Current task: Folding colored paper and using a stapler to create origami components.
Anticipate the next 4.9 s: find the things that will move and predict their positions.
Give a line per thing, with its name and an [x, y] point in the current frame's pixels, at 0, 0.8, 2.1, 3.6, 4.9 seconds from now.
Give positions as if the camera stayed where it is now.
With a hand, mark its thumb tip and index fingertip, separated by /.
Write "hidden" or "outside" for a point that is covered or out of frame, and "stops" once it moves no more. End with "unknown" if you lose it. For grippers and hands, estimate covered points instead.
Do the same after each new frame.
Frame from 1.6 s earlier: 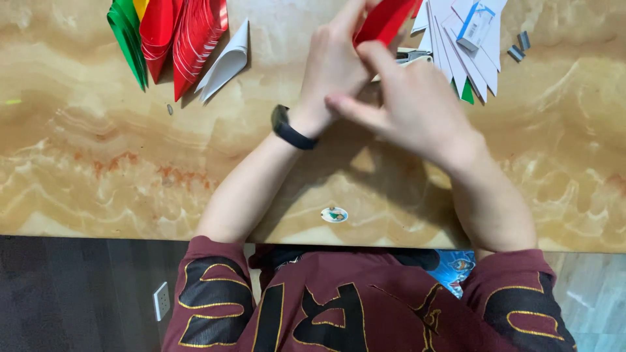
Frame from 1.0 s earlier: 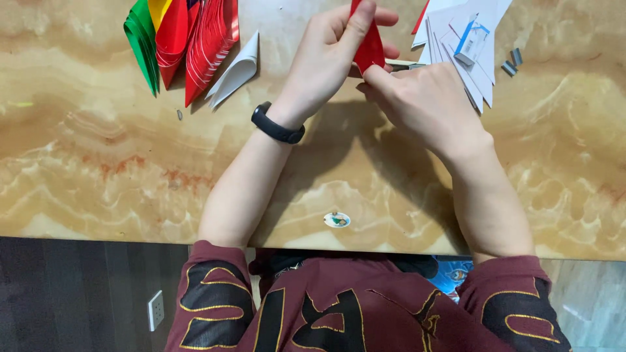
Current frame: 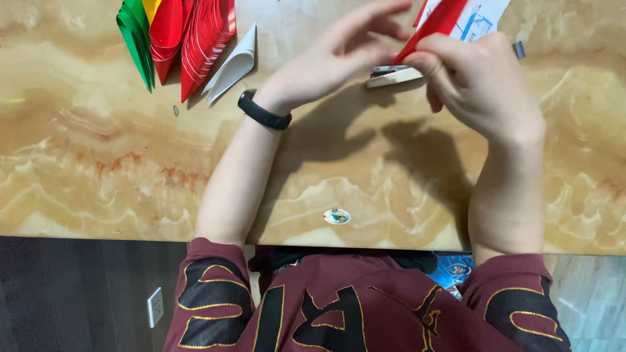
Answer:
red paper cone: [435, 26] [380, 46] [350, 5] [319, 2] [334, 6]
left hand: [382, 50]/[406, 10] [398, 73]/[393, 69] [376, 44]/[365, 61] [354, 24]/[343, 21] [366, 19]/[367, 46]
right hand: [406, 60]/[404, 67] [390, 114]/[388, 71] [457, 254]/[467, 274] outside [402, 13]/[401, 23]

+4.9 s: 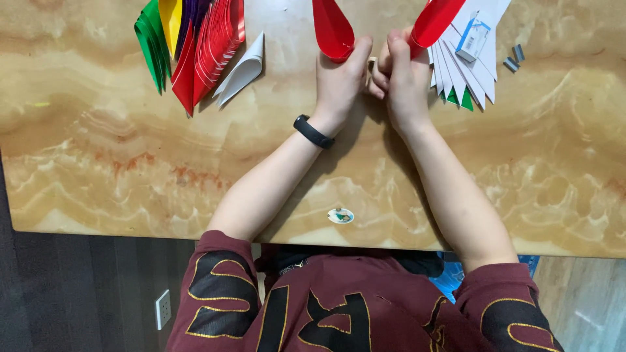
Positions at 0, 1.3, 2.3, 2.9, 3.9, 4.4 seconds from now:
red paper cone: [334, 29] [328, 31] [344, 43] [383, 50] [384, 63] [419, 38]
red paper cone: [435, 21] [452, 38] [460, 60] [450, 38] [402, 55] [443, 40]
left hand: [364, 41]/[365, 65] [363, 32]/[353, 66] [374, 46]/[356, 73] [383, 74]/[370, 84] [391, 83]/[382, 99] [399, 76]/[398, 31]
right hand: [398, 35]/[397, 44] [399, 69]/[421, 81] [397, 59]/[419, 83] [451, 30]/[421, 8] [419, 14]/[416, 9] outside/[475, 4]

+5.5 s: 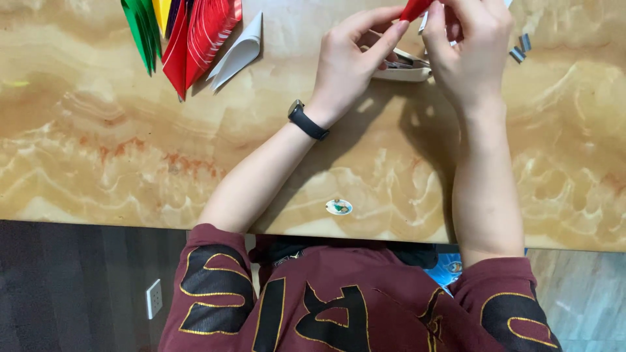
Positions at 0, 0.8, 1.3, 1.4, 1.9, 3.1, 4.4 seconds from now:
cream stapler: [403, 67] [403, 67] [401, 64] [398, 65] [324, 23] [331, 49] [331, 49]
blue and white staple box: [474, 34] [474, 34] [465, 26] [463, 34] [467, 37] hidden hidden
red paper triangle with white back: hidden hidden hidden hidden hidden [353, 17] [409, 69]
left hand: [398, 32]/[402, 14] [194, 29]/[175, 4] [375, 92]/[390, 54] [373, 86]/[388, 54] [388, 38]/[396, 12] [333, 17]/outside [376, 100]/[380, 55]
right hand: [437, 2]/[431, 10] outside [454, 54]/[467, 17] [446, 59]/[464, 13] [446, 54]/[461, 14] [405, 54]/[415, 20] [430, 57]/[429, 49]

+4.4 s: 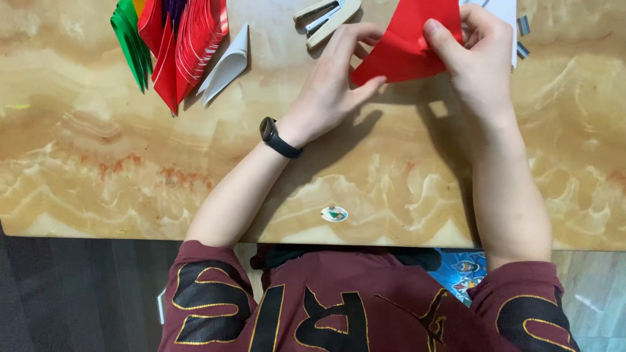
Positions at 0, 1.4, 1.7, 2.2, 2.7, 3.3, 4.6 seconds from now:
red paper triangle with white back: [411, 44] [398, 56] [382, 104] [375, 107] [379, 109] [381, 120] [366, 97]
left hand: [378, 79]/[379, 31] [342, 69]/[337, 61] [321, 121]/[326, 109] [370, 113]/[369, 98] [381, 132]/[378, 77] [356, 148]/[380, 125] [359, 110]/[341, 70]
right hand: [433, 30]/[432, 22] [488, 55]/[498, 50] [431, 133]/[425, 125] [379, 106]/[381, 87] [377, 151]/[386, 96] [379, 176]/[372, 156] [370, 106]/[376, 74]

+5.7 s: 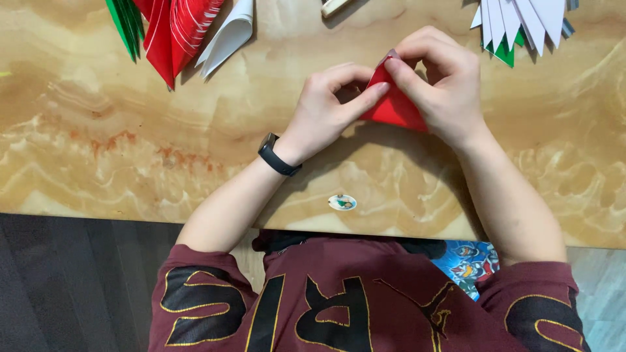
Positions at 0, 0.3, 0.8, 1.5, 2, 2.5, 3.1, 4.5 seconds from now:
red paper triangle with white back: [393, 100] [395, 106] [395, 106] [370, 69] [363, 56] [362, 52] [356, 81] [362, 96]
left hand: [379, 91]/[382, 89] [380, 91]/[381, 89] [381, 94]/[378, 94] [358, 70]/[360, 69] [326, 39]/[334, 42] [316, 36]/[328, 43] [345, 66]/[341, 76] [347, 104]/[347, 59]
right hand: [395, 66]/[392, 65] [393, 64]/[389, 59] [396, 60]/[391, 62] [381, 93]/[381, 84] [406, 76]/[407, 79] [426, 59]/[429, 52] [383, 127]/[379, 94] [372, 174]/[378, 125]

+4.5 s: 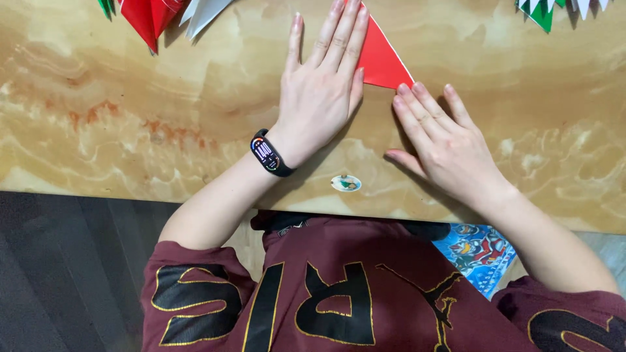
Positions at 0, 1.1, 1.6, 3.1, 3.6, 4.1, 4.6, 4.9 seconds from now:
red paper triangle with white back: [379, 59] [369, 58] [374, 82] [382, 86] [386, 82] [385, 86] stops
left hand: [361, 68]/[364, 9] [356, 120]/[350, 67] [362, 109]/[366, 85] [369, 80]/[368, 78] [369, 78]/[373, 67] [370, 78]/[372, 67] [370, 79]/[370, 71] [369, 79]/[369, 72]
right hand: [385, 152]/[396, 95] [419, 131]/[422, 100] [384, 136]/[383, 96] [402, 96]/[400, 83] [405, 118]/[414, 82] [410, 122]/[416, 90] stops

